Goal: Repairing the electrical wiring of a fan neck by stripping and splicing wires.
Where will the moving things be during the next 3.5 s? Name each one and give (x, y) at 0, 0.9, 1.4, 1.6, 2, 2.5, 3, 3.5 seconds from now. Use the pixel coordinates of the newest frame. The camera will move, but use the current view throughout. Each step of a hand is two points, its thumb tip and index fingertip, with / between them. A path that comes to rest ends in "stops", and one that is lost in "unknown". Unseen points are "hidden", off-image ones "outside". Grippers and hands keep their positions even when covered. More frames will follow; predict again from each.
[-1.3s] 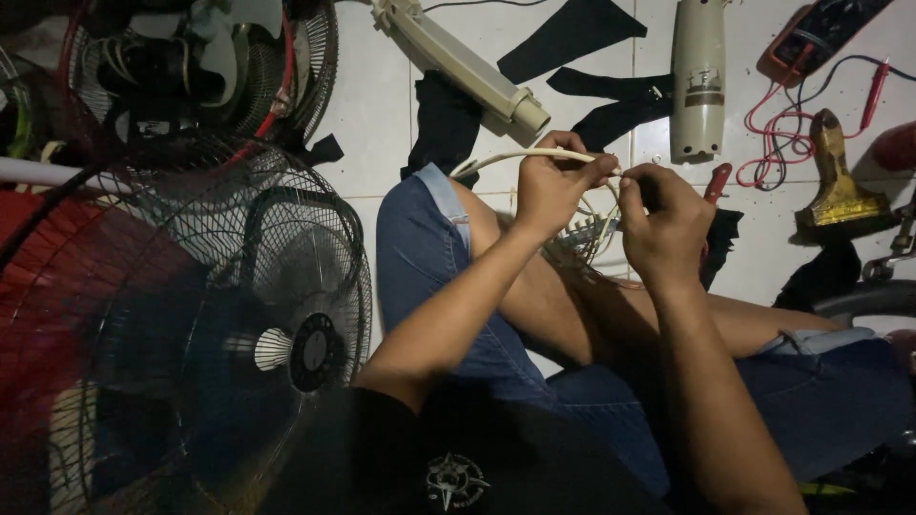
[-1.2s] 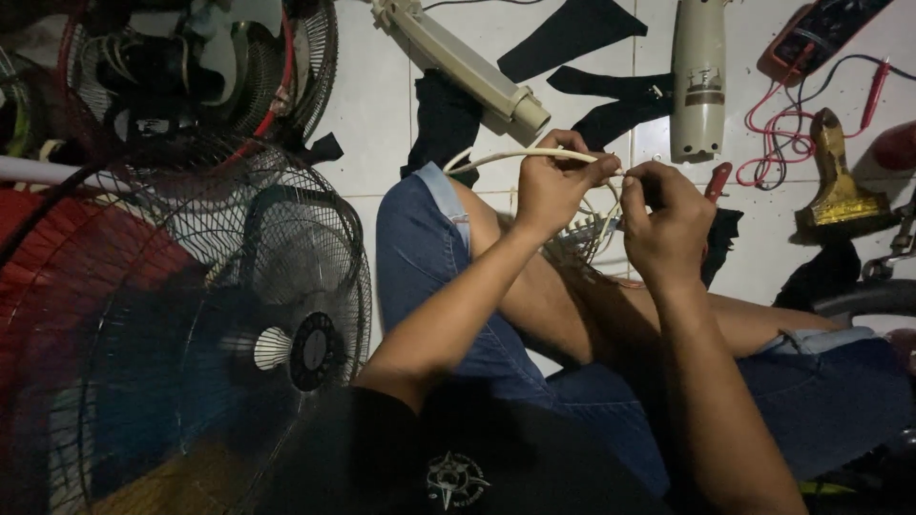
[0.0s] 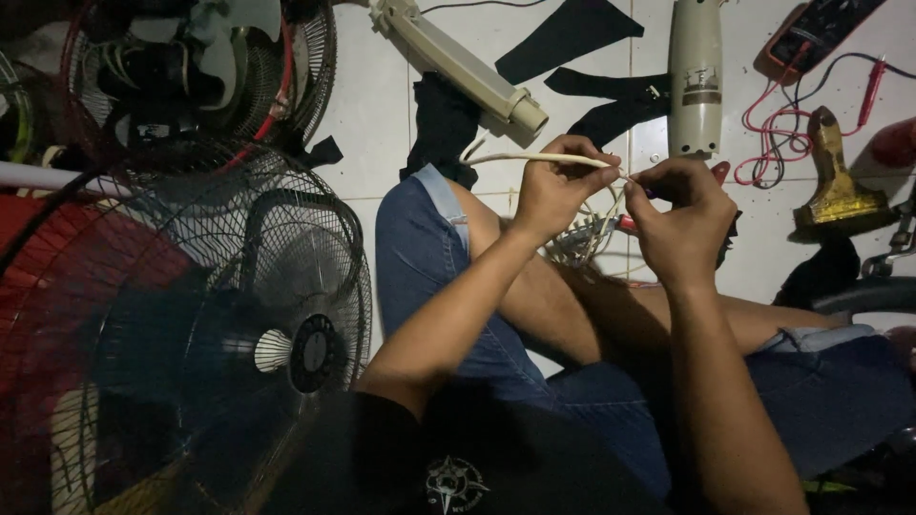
white electrical cable: (558, 157) (560, 153) (560, 160) (561, 162) (562, 160) (554, 160) (588, 171) (601, 174)
left hand: (618, 173)/(596, 157) (614, 164)/(600, 160) (612, 166)/(599, 164) (611, 164)/(599, 163) (606, 161)/(599, 151) (562, 193)/(564, 192) (609, 235)/(589, 212) (619, 248)/(589, 215)
right hand: (630, 183)/(650, 173) (634, 178)/(635, 173) (643, 178)/(637, 175) (644, 177)/(638, 176) (646, 176)/(646, 172) (682, 167)/(681, 153) (688, 164)/(690, 152) (708, 161)/(711, 150)

